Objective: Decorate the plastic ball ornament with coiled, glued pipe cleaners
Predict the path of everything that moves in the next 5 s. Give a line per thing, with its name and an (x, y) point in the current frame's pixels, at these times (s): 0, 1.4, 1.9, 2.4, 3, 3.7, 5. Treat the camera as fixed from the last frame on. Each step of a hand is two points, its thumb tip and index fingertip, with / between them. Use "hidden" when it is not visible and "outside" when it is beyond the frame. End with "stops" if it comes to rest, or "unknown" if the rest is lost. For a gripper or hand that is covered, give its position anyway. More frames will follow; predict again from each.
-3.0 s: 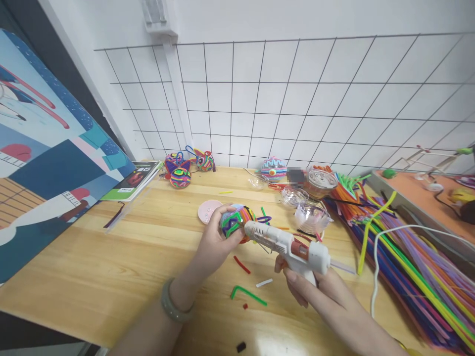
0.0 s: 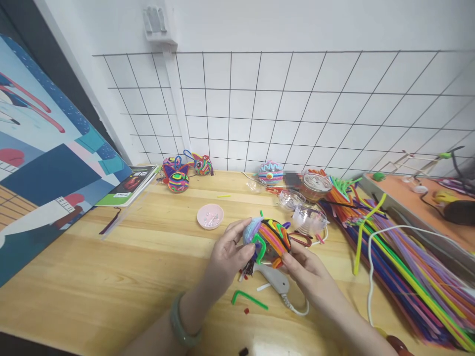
ball ornament covered in colorful pipe cleaners: (266, 240) (266, 242) (268, 244) (268, 247) (268, 247) (273, 254) (260, 236)
left hand: (253, 245)/(252, 221) (257, 256)/(253, 222) (257, 263)/(256, 223) (260, 270)/(258, 224) (263, 268)/(259, 226) (271, 275)/(265, 233) (255, 246)/(248, 220)
right hand: (279, 252)/(264, 238) (277, 259)/(270, 239) (281, 264)/(270, 237) (285, 269)/(269, 235) (298, 254)/(296, 250) (307, 241)/(302, 251) (310, 242)/(309, 264)

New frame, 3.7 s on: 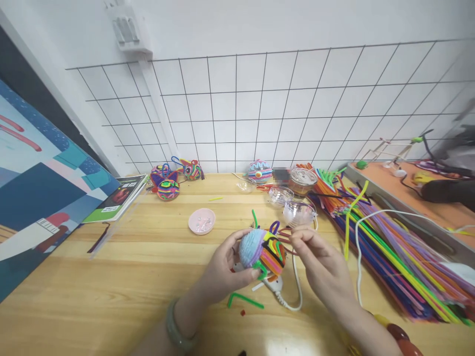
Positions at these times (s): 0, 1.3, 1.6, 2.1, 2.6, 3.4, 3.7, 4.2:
ball ornament covered in colorful pipe cleaners: (262, 253) (249, 237) (254, 242) (253, 245) (230, 224) (218, 218) stops
left hand: (260, 275)/(254, 233) (244, 248)/(237, 222) (253, 255)/(244, 227) (256, 256)/(246, 229) (218, 223)/(223, 212) (202, 217)/(212, 207) (205, 219)/(212, 208) (207, 220)/(217, 210)
right hand: (292, 237)/(289, 247) (295, 238)/(297, 260) (275, 260)/(268, 261) (273, 257)/(269, 263) (270, 267)/(270, 273) (272, 248)/(268, 252) (273, 244)/(264, 233) (272, 247)/(264, 243)

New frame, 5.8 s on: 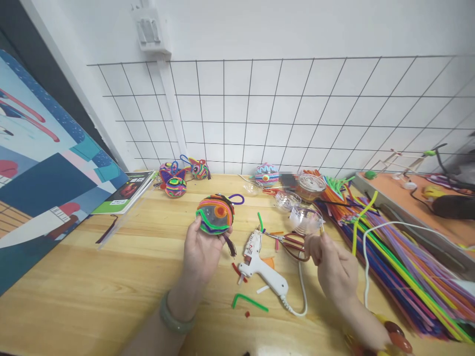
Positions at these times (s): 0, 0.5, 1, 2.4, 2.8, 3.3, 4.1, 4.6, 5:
ball ornament covered in colorful pipe cleaners: (216, 215) (218, 217) (212, 215) (195, 210) (194, 209) (199, 210) (210, 213) stops
white hot glue gun: (257, 265) (257, 265) (257, 265) (253, 266) (240, 226) (235, 229) (245, 233) stops
left hand: (201, 214)/(209, 207) (214, 222)/(208, 207) (209, 221)/(202, 206) (189, 212)/(189, 204) (189, 212)/(189, 203) (193, 213)/(194, 204) (206, 216)/(203, 206) (199, 214)/(200, 207) (201, 214)/(201, 207)
right hand: (322, 236)/(321, 264) (291, 231)/(287, 232) (280, 224)/(279, 223) (274, 279)/(277, 283) (258, 239)/(261, 241) (256, 249)/(257, 249) (277, 291)/(265, 288) (319, 255)/(315, 263) (319, 236)/(320, 228)

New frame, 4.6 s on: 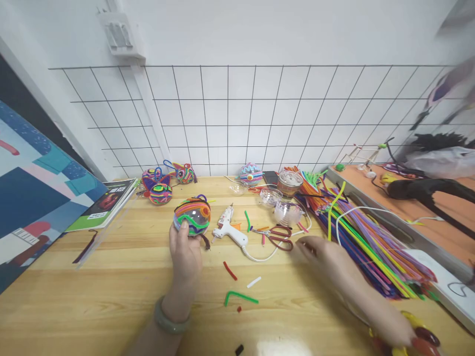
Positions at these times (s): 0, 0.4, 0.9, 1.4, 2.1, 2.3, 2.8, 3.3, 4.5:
ball ornament covered in colorful pipe cleaners: (192, 217) (193, 217) (195, 217) (197, 218) (215, 223) (217, 224) (222, 227) (226, 228) (227, 229)
long pink pipe cleaner: (301, 227) (303, 225) (311, 256) (303, 279) (273, 251) (264, 248) (251, 238) (244, 234) (242, 236)
left hand: (185, 220)/(186, 212) (187, 219)/(187, 212) (187, 220)/(189, 212) (190, 220)/(192, 213) (212, 230)/(203, 214) (214, 231)/(203, 215) (221, 233)/(209, 216) (227, 237)/(213, 217) (226, 234)/(217, 219)
right hand: (300, 244)/(298, 252) (300, 227)/(301, 220) (333, 287)/(340, 304) (303, 282)/(294, 289) (277, 254)/(257, 243) (252, 245)/(243, 242) (244, 240)/(234, 233) (248, 242)/(231, 234) (239, 245)/(230, 234)

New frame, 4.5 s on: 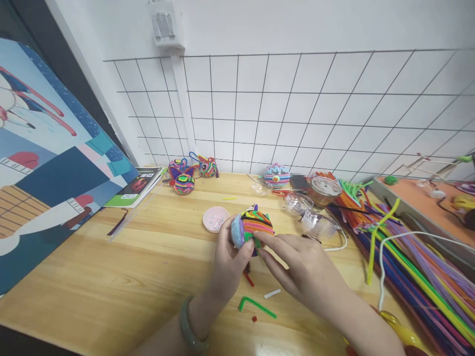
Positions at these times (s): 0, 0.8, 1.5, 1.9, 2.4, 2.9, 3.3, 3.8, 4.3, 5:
ball ornament covered in colorful pipe cleaners: (252, 231) (252, 233) (245, 232) (244, 232) stops
long pink pipe cleaner: (271, 243) (265, 241) (273, 250) (281, 290) (265, 295) (268, 300) (256, 255) (252, 250) (251, 249) (248, 245)
left hand: (251, 237)/(241, 218) (240, 228)/(241, 218) (233, 224)/(233, 217) (232, 223)/(234, 217) (228, 223)/(230, 218) unknown
right hand: (266, 251)/(255, 237) (264, 251)/(253, 240) (267, 249)/(258, 240) (262, 254)/(250, 239) (256, 260)/(244, 241) (256, 262)/(240, 238) (258, 256)/(240, 240) stops

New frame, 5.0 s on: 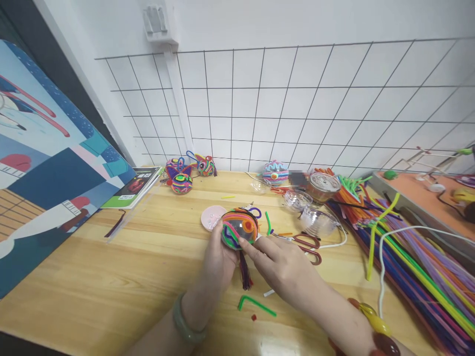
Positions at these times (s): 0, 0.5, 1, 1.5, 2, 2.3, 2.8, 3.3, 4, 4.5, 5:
ball ornament covered in colorful pipe cleaners: (240, 228) (240, 230) (240, 231) (239, 229) (236, 228) (236, 235) (235, 236) (238, 226) (248, 227) (221, 212) (214, 210)
white hot glue gun: (258, 242) (258, 242) (258, 242) (258, 242) (258, 242) (258, 242) (258, 242) (258, 242) (258, 242) (258, 242) (243, 226)
long pink pipe cleaner: (246, 244) (252, 244) (249, 244) (249, 242) (249, 246) (256, 258) (255, 259) (260, 246) (263, 242) (305, 288) (237, 320)
left hand: (224, 218)/(236, 212) (227, 219)/(241, 217) (227, 221)/(242, 218) (225, 219)/(239, 216) (218, 215)/(233, 213) (220, 217)/(237, 218) (218, 219)/(236, 220) (229, 222)/(226, 207) (244, 231)/(239, 212) (226, 218)/(211, 205) (216, 212)/(206, 205)
right hand: (255, 254)/(241, 241) (259, 250)/(239, 241) (260, 250)/(248, 245) (260, 249)/(245, 243) (261, 253)/(241, 246) (266, 268)/(241, 263) (266, 273)/(242, 265) (262, 247)/(253, 241) (266, 243)/(251, 235) (272, 236)/(262, 230) (253, 244)/(246, 241)

